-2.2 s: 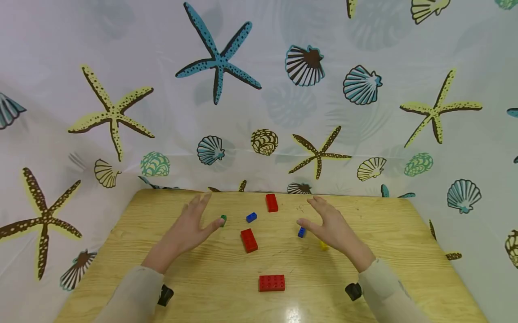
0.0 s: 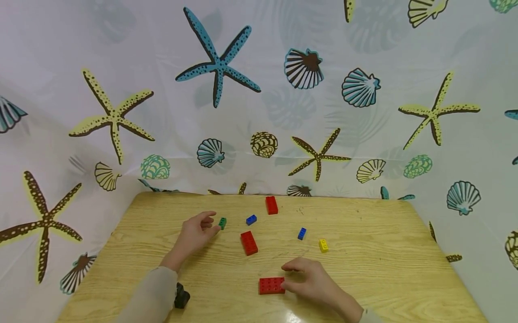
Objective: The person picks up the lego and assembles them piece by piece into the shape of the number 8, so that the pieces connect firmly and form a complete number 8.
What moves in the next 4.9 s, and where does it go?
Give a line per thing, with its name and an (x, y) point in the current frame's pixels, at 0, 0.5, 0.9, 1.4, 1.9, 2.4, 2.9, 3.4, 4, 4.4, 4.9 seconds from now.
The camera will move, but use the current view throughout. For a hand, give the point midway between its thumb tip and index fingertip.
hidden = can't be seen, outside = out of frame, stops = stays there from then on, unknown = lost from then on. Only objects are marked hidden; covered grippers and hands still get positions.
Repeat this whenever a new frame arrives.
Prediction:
small green lego brick: (223, 223) (223, 223) (223, 223) (223, 223) (223, 223) (222, 223) (222, 222) (222, 224) (225, 225) (228, 231) (235, 236)
left hand: (209, 213) (210, 213) (211, 213) (212, 213) (214, 212) (214, 214) (215, 215) (215, 217) (218, 219) (221, 225) (227, 229)

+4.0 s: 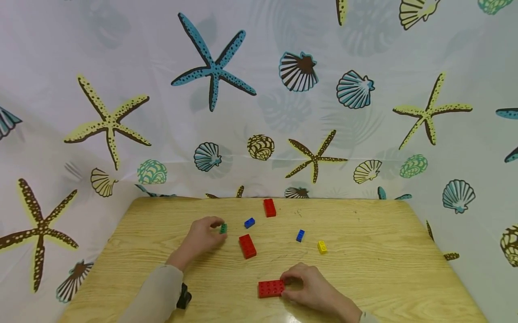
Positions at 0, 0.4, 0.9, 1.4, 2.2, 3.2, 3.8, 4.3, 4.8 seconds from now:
small green lego brick: (223, 229) (226, 234) (233, 239) (244, 249) (250, 264) (258, 278) stops
left hand: (216, 222) (219, 228) (226, 232) (236, 242) (242, 257) (249, 268) stops

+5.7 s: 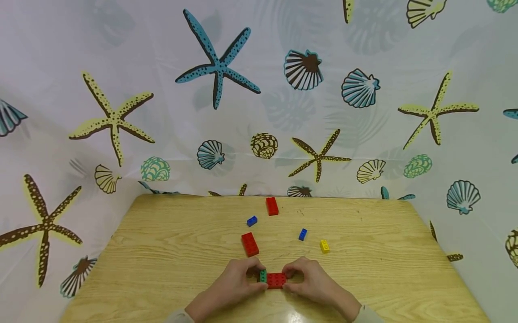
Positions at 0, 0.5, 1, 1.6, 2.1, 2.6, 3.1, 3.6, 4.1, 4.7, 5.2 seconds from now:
right hand: (267, 268) (266, 268) (266, 268) (267, 268) (266, 267) (270, 253) (282, 236) (285, 227) stops

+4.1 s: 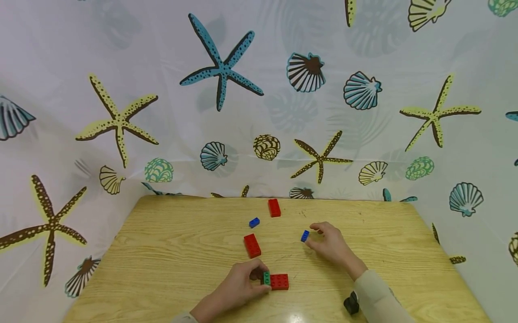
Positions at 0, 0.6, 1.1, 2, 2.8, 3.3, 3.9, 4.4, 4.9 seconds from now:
small blue lego brick: (305, 236) (305, 236) (305, 236) (305, 236) (305, 236) (305, 237) (300, 247) (295, 257) (295, 265)
right hand: (290, 226) (289, 227) (289, 228) (287, 229) (288, 229) (288, 230) (283, 240) (279, 250) (277, 257)

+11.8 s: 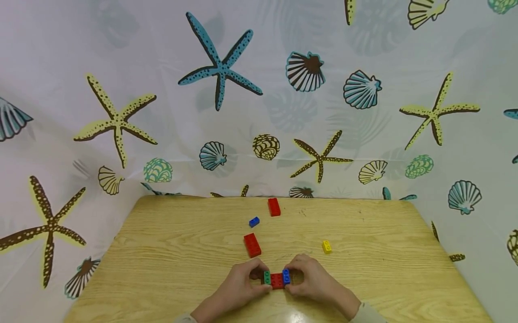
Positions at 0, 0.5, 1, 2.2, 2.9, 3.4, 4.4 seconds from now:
left hand: (257, 268) (257, 267) (257, 263) (233, 233) (236, 231) (239, 233) (239, 238)

